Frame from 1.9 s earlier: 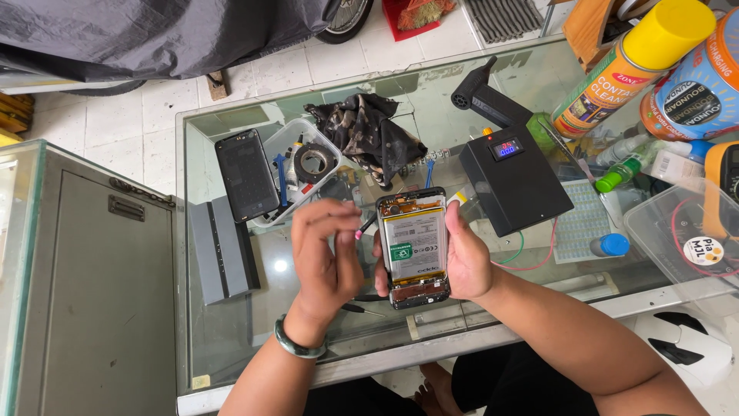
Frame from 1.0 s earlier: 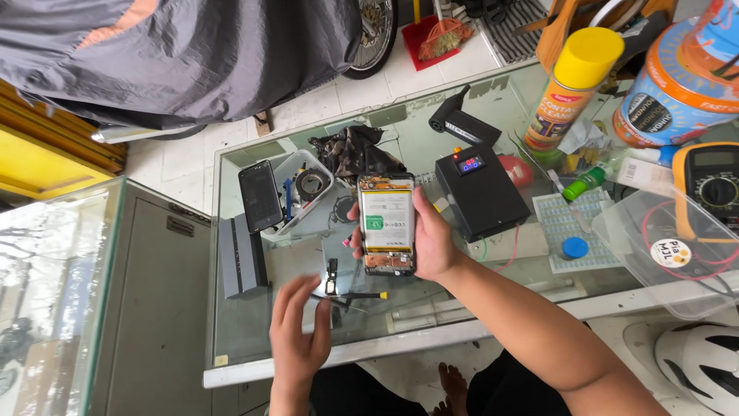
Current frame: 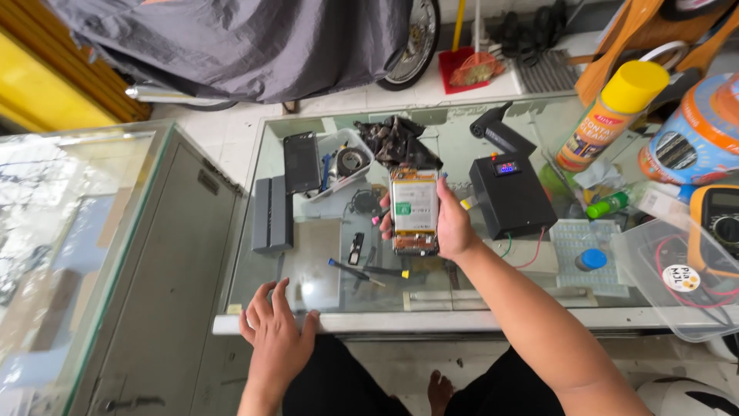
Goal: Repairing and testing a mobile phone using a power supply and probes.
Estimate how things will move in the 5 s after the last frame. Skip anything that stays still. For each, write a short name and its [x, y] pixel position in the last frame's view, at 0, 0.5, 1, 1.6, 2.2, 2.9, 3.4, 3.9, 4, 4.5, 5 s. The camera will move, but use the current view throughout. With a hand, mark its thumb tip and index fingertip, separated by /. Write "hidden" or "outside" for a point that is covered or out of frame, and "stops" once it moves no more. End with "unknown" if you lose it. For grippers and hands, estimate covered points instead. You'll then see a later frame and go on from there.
opened Oppo phone with exposed battery: [415, 211] [420, 198] [413, 203] [403, 199] [403, 200] [406, 192] [410, 207] [413, 214] [413, 214] [413, 210] [401, 223]
left hand: [312, 315]/[287, 284] [410, 183]/[424, 180] [398, 193]/[406, 210] [390, 186]/[388, 215] [391, 194]/[394, 216] [395, 190]/[416, 184] [396, 212]/[423, 194] [396, 216]/[425, 199] [396, 217]/[425, 200] [404, 204]/[424, 208] [400, 197]/[402, 226]
right hand: [441, 177]/[389, 190] [443, 170]/[407, 171] [440, 180]/[401, 199] [422, 187]/[420, 178] [420, 193]/[417, 188] [422, 193]/[426, 184] [430, 215]/[440, 206] [430, 224]/[440, 217] [430, 224]/[440, 217] [433, 205]/[441, 198] [434, 195]/[432, 191]

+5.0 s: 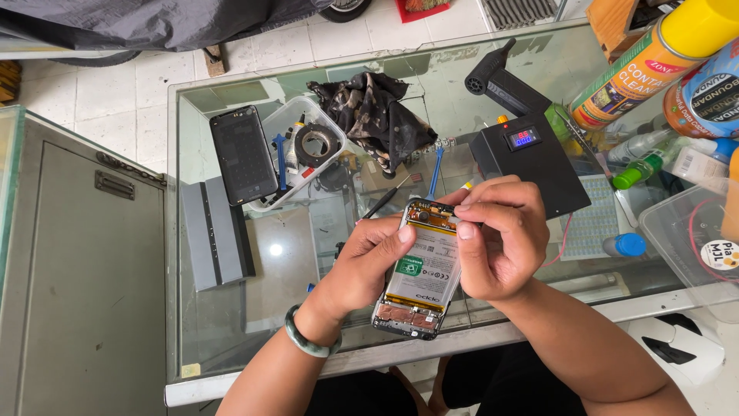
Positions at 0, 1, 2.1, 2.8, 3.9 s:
opened Oppo phone with exposed battery: [420, 268] [417, 270] [422, 230] [421, 252] [424, 259]
left hand: [413, 229]/[421, 269] [402, 238]/[452, 229] [405, 246]/[436, 199] [407, 298]/[442, 230] [417, 305]/[446, 246]
right hand: [467, 223]/[459, 211] [469, 223]/[459, 209] [446, 210]/[445, 194] [447, 248]/[449, 230] [437, 244]/[443, 253]

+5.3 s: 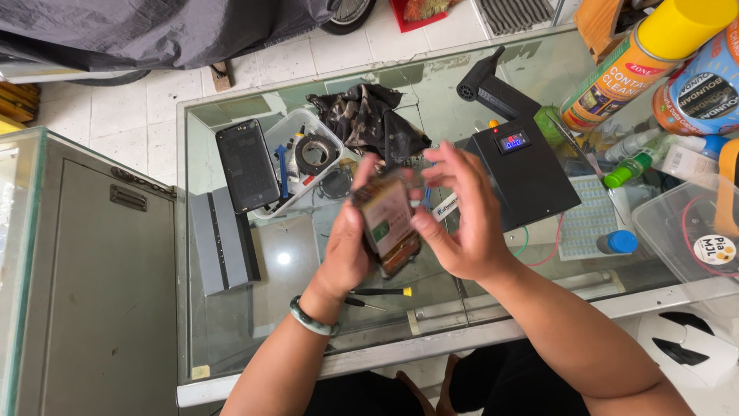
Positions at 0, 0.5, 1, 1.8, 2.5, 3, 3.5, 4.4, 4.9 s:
opened Oppo phone with exposed battery: [387, 222] [403, 220] [384, 179] [322, 165] [349, 185] [369, 192] [374, 196] [378, 200] [347, 188]
small blue cleaning brush: [428, 176] [428, 176] [428, 176] [426, 184] [479, 207] [452, 258] [453, 262] [455, 262] [432, 214]
left hand: [353, 213]/[369, 153] [292, 186]/[378, 152] [348, 202]/[374, 168] [295, 197]/[342, 145] [337, 212]/[353, 162] [371, 236]/[381, 178] [367, 243]/[386, 181] [355, 236]/[392, 181] [322, 207]/[368, 168]
right hand: [418, 215]/[446, 142] [421, 192]/[398, 184] [440, 183]/[428, 161] [431, 183]/[426, 169] [452, 197]/[450, 191] [402, 252]/[403, 243] [413, 248]/[408, 235] [422, 255]/[419, 236] [446, 204]/[427, 175]

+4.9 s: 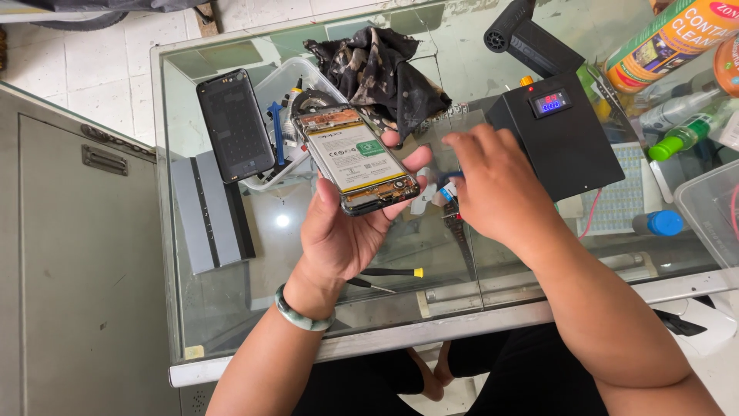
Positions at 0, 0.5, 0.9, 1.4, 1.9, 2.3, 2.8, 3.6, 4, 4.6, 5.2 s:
opened Oppo phone with exposed battery: [356, 158] [319, 137] [333, 140] [332, 148] [344, 156] [358, 157] [342, 157] [336, 157] [333, 166] [332, 171] [337, 173]
small blue cleaning brush: [471, 201] [447, 141] stops
black alligator clip with green wire: [459, 208] [459, 208] [459, 208] [449, 197] [449, 198] [450, 188] [443, 183] [434, 189] [437, 197] [433, 201] [434, 204]
black power supply box with display: [559, 135] [559, 135] [559, 135] [559, 135] [559, 135] [541, 133] stops
left hand: [325, 183]/[380, 133] [271, 168]/[331, 97] [315, 164]/[323, 109] [295, 168]/[333, 112] [312, 173]/[342, 120] [348, 179]/[343, 124] [376, 208]/[280, 139] [379, 213]/[272, 149] [394, 232]/[287, 157] [396, 243]/[268, 181] [403, 244]/[279, 176]
right hand: [466, 177]/[447, 142] [436, 167]/[439, 165] [500, 163]/[497, 169] [452, 206]/[460, 203] [456, 214]/[443, 189] [442, 194]/[452, 184] [439, 182]/[450, 180] [444, 184]/[446, 189] [431, 198]/[448, 203] [426, 204]/[444, 207] [427, 203]/[443, 207]

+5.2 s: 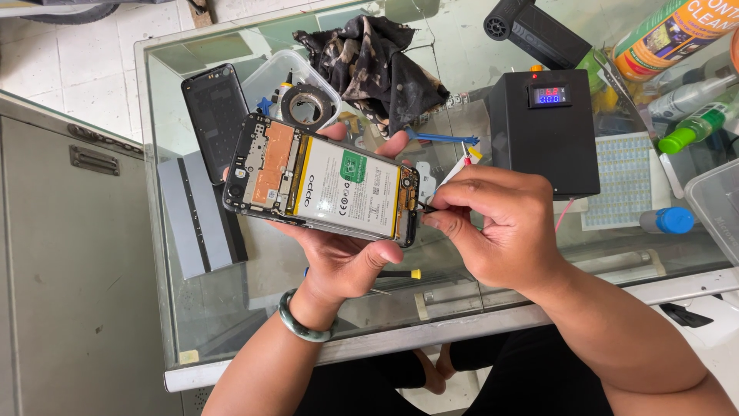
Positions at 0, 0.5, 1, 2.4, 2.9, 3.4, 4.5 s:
opened Oppo phone with exposed battery: [322, 179] [327, 182] [318, 177] [345, 173] stops
black alligator clip with green wire: [428, 209] [430, 210] [452, 222] [433, 228] [436, 227] [432, 235] [432, 236]
left hand: [395, 253]/[260, 184] [398, 258]/[245, 181] [388, 257]/[269, 153] [400, 261]/[332, 132] [390, 263]/[335, 127] [393, 267]/[340, 133] [390, 266]/[350, 134]
right hand: [422, 207]/[439, 211] [429, 206]/[443, 212] [444, 232]/[460, 229] [437, 237]/[443, 237] [442, 236]/[446, 236] [438, 244]/[446, 246] [438, 247]/[444, 247]

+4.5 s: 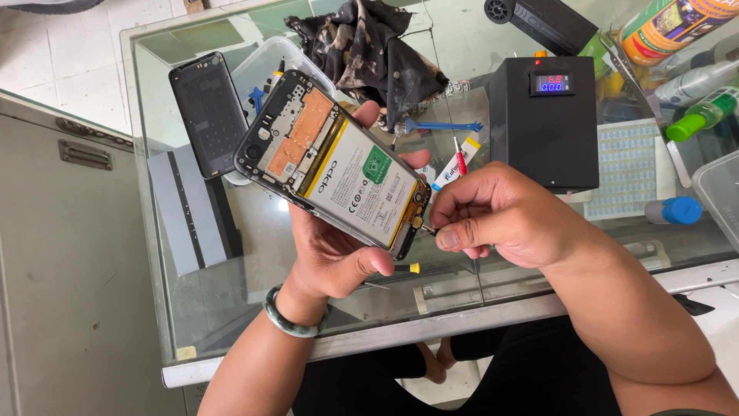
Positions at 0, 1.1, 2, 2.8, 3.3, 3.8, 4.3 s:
opened Oppo phone with exposed battery: [335, 165] [336, 166] [357, 148] [359, 155] [358, 158] [355, 157] [359, 150]
black alligator clip with green wire: [432, 230] [430, 228] [421, 234] [410, 231] [407, 228] [407, 227] [415, 227]
red test probe with red wire: [461, 161] [461, 161] [461, 161] [449, 163] [437, 170] [431, 176] [444, 159]
left hand: [388, 264]/[344, 125] [394, 267]/[339, 122] [310, 183]/[344, 98] [296, 155]/[339, 114] [301, 148]/[342, 115] [298, 144]/[328, 104] [301, 156]/[351, 108]
right hand: [438, 242]/[445, 241] [436, 238]/[448, 239] [566, 58]/[557, 77] [450, 171]/[453, 168] [436, 175]/[433, 175] [432, 186]/[432, 182] [422, 171]/[438, 167]

